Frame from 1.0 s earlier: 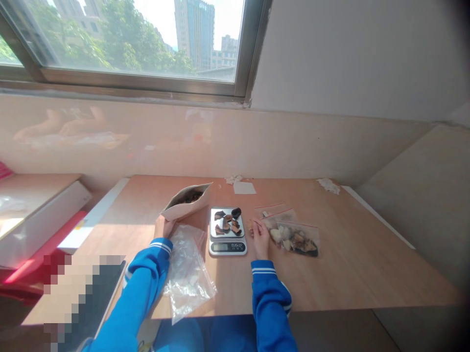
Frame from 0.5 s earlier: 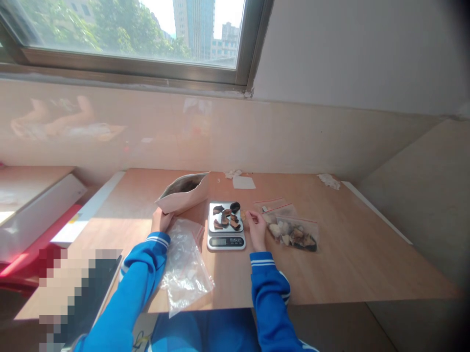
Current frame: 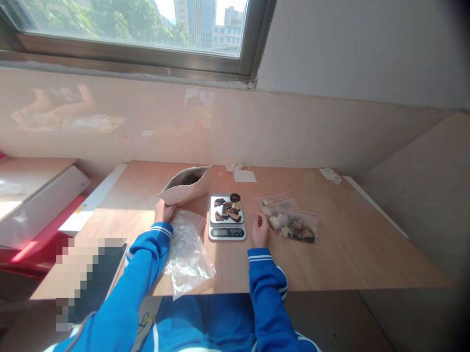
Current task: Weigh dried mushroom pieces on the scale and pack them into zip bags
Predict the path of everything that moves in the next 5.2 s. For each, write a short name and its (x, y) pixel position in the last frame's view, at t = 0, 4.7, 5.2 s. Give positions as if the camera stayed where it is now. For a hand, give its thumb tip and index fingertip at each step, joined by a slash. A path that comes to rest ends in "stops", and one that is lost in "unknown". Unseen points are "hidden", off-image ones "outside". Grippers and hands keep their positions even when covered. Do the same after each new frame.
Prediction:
brown kraft paper pouch: (187, 188) (192, 203) (192, 201)

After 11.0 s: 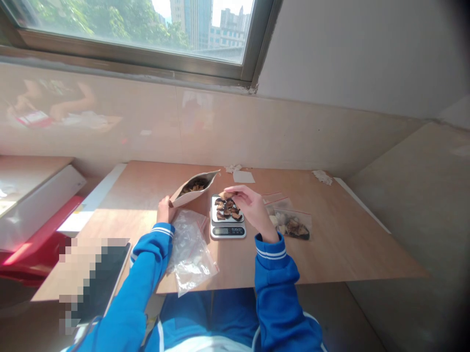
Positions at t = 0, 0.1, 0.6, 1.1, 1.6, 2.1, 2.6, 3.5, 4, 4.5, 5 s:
brown kraft paper pouch: (193, 191) (191, 186) (184, 177) stops
small handful of dried mushroom pieces: (224, 195) (242, 203) (263, 229) (262, 240) (265, 246) (265, 246) (265, 244) (225, 217) stops
small dark mushroom piece: hidden hidden hidden hidden hidden hidden hidden hidden hidden (213, 237) (231, 242)
left hand: (177, 204)/(175, 198) (178, 203)/(175, 199) (169, 203)/(164, 189) (220, 213)/(224, 205) (226, 219)/(228, 215) (224, 219)/(226, 208) (218, 218)/(219, 211) (209, 235)/(205, 231) (209, 235)/(206, 232) (210, 239)/(207, 233) (216, 245)/(216, 242)
right hand: (232, 197)/(226, 193) (242, 204)/(239, 199) (265, 229)/(262, 222) (261, 228)/(258, 232) (264, 230)/(260, 233) (265, 231)/(260, 233) (267, 246)/(264, 233) (220, 216)/(221, 217) (224, 212)/(221, 214) (211, 245)/(210, 240) (233, 245)/(231, 244)

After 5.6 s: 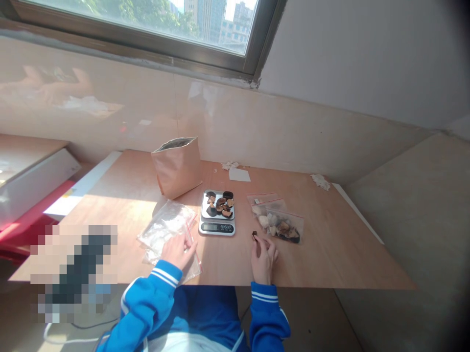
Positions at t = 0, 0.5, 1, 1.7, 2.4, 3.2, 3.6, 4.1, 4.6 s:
clear zip bag: (173, 238) (173, 238) (173, 238) (182, 231) (179, 232) (180, 234) (177, 233) (178, 233) (181, 240)
tan dried mushroom piece: (231, 202) (231, 202) (231, 202) (231, 202) (248, 215) (247, 221) stops
small dark mushroom piece: (255, 235) hidden hidden (254, 235) (250, 231) (246, 228) (233, 204) stops
right hand: (256, 243)/(255, 237) (238, 207)/(233, 201) (235, 214)/(230, 210) (229, 216)/(225, 220) (245, 213)/(246, 212) (248, 231)/(244, 229) (235, 207)/(231, 206) (244, 212)/(241, 206) (252, 249)/(244, 249)

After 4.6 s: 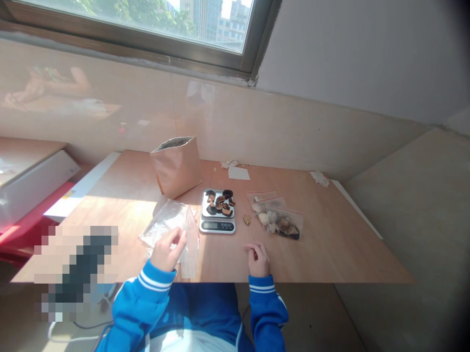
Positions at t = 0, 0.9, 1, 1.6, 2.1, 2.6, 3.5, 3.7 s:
clear zip bag: (181, 239) (185, 239) (183, 239) (181, 222) (185, 220) (193, 221) stops
bunch of brown dried mushroom slices: (224, 206) (224, 206) (224, 206) (224, 207) (224, 206) (208, 204) (191, 218) (194, 220)
left hand: (185, 234)/(179, 246) (192, 235)/(188, 244) (189, 235)/(187, 243) (182, 209)/(177, 221) (187, 205)/(184, 216) (193, 208)/(194, 216) (180, 211)/(184, 217) (182, 211)/(186, 211)
right hand: (253, 247)/(245, 247) (213, 243)/(210, 241) (203, 241)/(204, 247) (220, 212)/(222, 201) (226, 205)/(224, 206) (205, 199)/(202, 206) (211, 206)/(211, 202) (215, 202)/(215, 204)

